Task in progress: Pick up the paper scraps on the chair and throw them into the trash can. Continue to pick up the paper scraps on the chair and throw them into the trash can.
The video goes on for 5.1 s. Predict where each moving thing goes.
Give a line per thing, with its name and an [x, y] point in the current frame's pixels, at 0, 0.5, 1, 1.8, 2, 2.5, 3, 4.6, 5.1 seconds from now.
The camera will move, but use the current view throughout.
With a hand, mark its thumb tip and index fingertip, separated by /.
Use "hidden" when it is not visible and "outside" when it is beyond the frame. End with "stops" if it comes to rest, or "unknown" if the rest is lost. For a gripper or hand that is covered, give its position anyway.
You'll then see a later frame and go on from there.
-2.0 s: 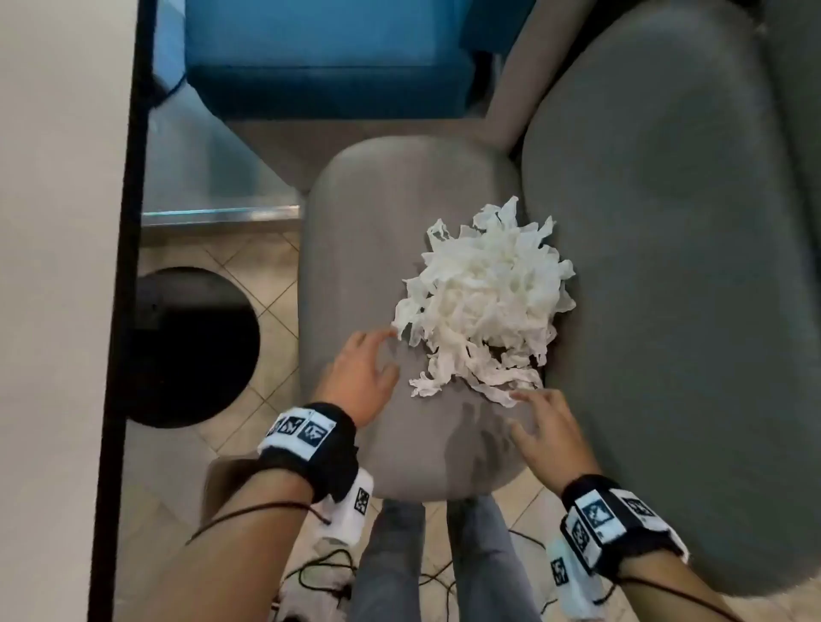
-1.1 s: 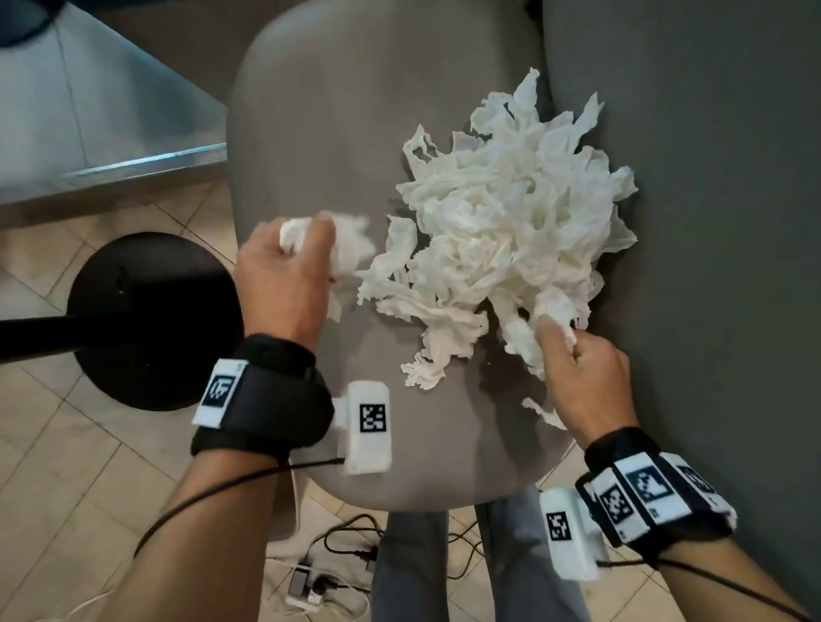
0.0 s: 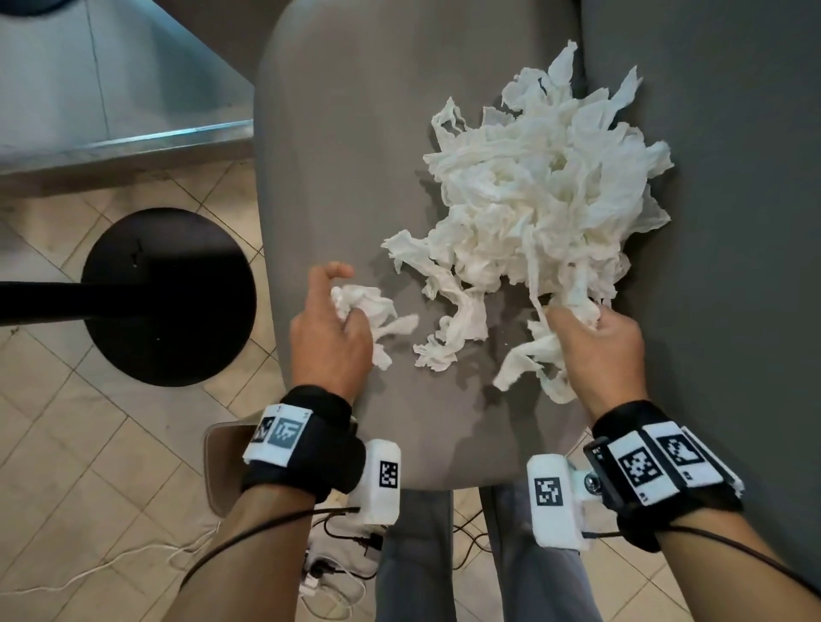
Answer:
small wad of white paper scraps: [369, 314] [417, 333] [347, 357] [385, 396] [399, 410] [335, 591] [267, 600] hidden hidden
bunch of white paper scraps: [545, 349] [480, 319] [466, 326] [557, 346] [554, 338] [437, 462] [336, 486] [278, 441] [278, 441]
left hand: [350, 312]/[354, 278] [454, 363]/[437, 353] [361, 369]/[342, 349] [365, 384]/[380, 379] [412, 376]/[410, 409] [353, 554]/[348, 558] [281, 606]/[272, 579] unknown
right hand: [548, 308]/[552, 330] [469, 316]/[474, 288] [434, 322]/[467, 300] [565, 334]/[568, 331] [569, 324]/[570, 304] [336, 473]/[389, 507] [241, 562]/[249, 551] unknown

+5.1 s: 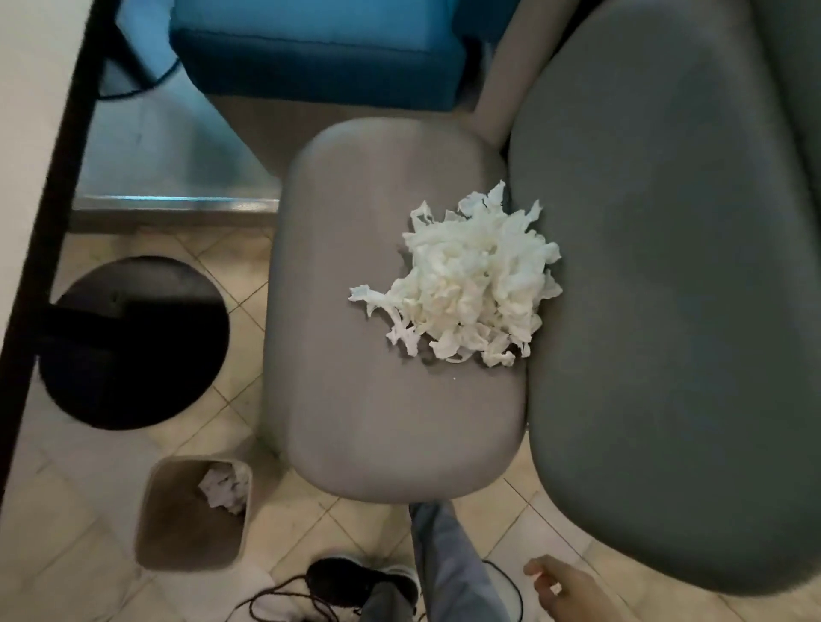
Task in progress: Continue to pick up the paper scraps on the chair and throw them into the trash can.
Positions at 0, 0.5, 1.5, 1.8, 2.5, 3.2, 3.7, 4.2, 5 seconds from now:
small wad of white paper scraps: [375, 301] [375, 301] [388, 295] [398, 295] [358, 309] [363, 319] [343, 350] [332, 375] [300, 566]
bunch of white paper scraps: [523, 282] [523, 282] [527, 291] [510, 296] [525, 302] [469, 354] [495, 351] [513, 357] [363, 460]

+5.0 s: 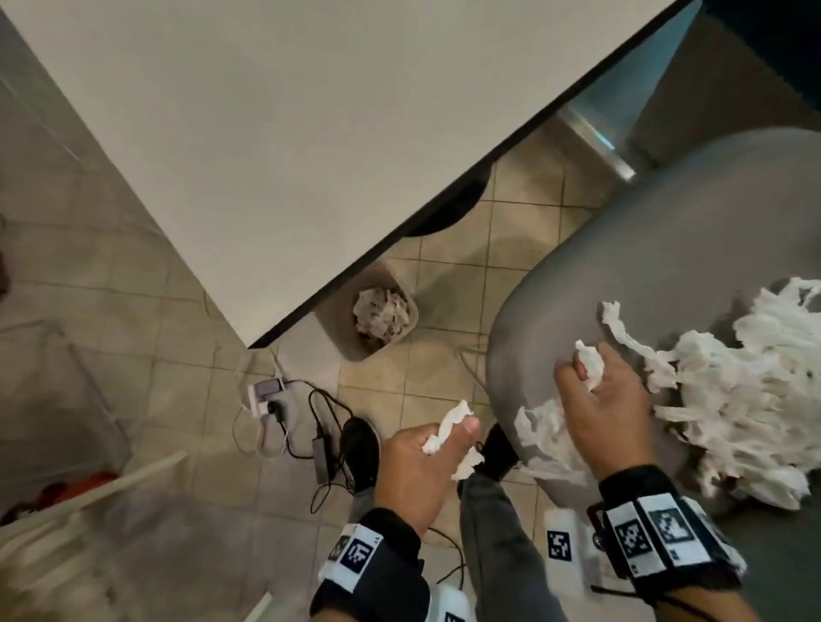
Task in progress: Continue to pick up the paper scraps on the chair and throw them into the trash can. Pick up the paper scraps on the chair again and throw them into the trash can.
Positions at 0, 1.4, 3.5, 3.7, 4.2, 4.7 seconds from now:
small wad of white paper scraps: [453, 436] [348, 324] hidden hidden hidden hidden
bunch of white paper scraps: [558, 423] [383, 311] stops
small wad of white paper scraps: hidden hidden [635, 348] [635, 348] [654, 349] [732, 364]
bunch of white paper scraps: hidden hidden [724, 469] [724, 469] [714, 444] [752, 475]
left hand: [477, 418]/[467, 467] [365, 350]/[355, 319] unknown
right hand: [560, 365]/[570, 383] [366, 353]/[371, 313] unknown

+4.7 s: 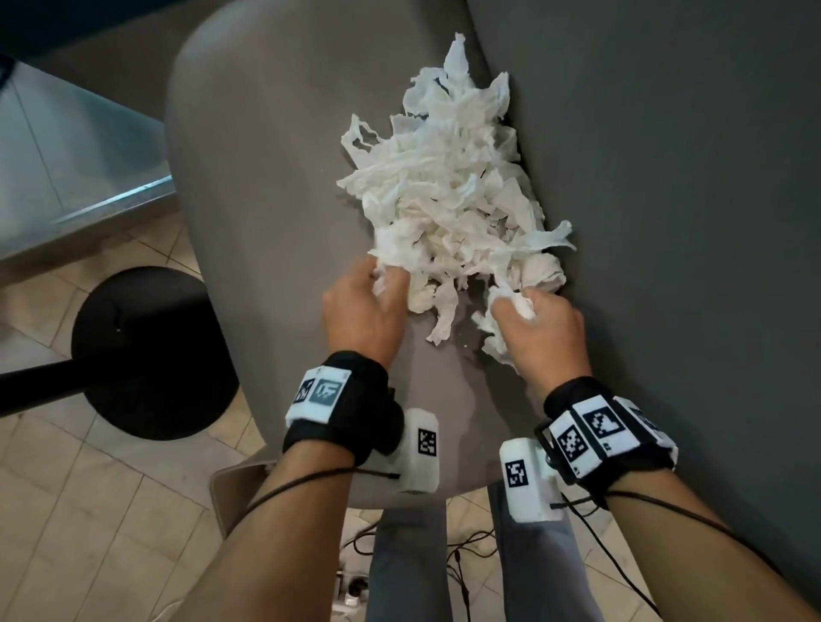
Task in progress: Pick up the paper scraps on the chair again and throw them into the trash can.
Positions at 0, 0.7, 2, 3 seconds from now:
small wad of white paper scraps: [387, 276] [384, 331] [347, 426] [383, 568]
bunch of white paper scraps: [504, 321] [447, 303] [544, 306] [578, 356]
left hand: [393, 271]/[389, 294] [402, 322]/[372, 297] [334, 411]/[329, 414] [391, 567]/[379, 586]
right hand: [500, 297]/[517, 328] [433, 304]/[442, 279] [520, 298]/[528, 278] [562, 365]/[548, 374]

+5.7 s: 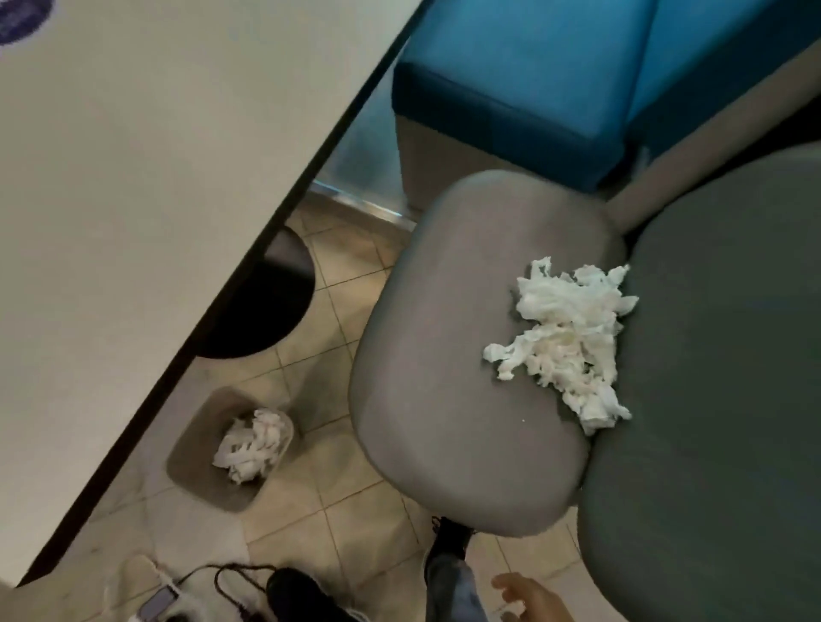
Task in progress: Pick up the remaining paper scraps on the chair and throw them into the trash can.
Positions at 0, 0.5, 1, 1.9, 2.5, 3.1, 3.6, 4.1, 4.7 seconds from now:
small wad of white paper scraps: [508, 355] [508, 355] [508, 355] [528, 362] [530, 382] [501, 373] [461, 403] [391, 502] [185, 578]
bunch of white paper scraps: [597, 405] [597, 405] [597, 405] [575, 387] [563, 414] [563, 454] [577, 455] [508, 509] [291, 523]

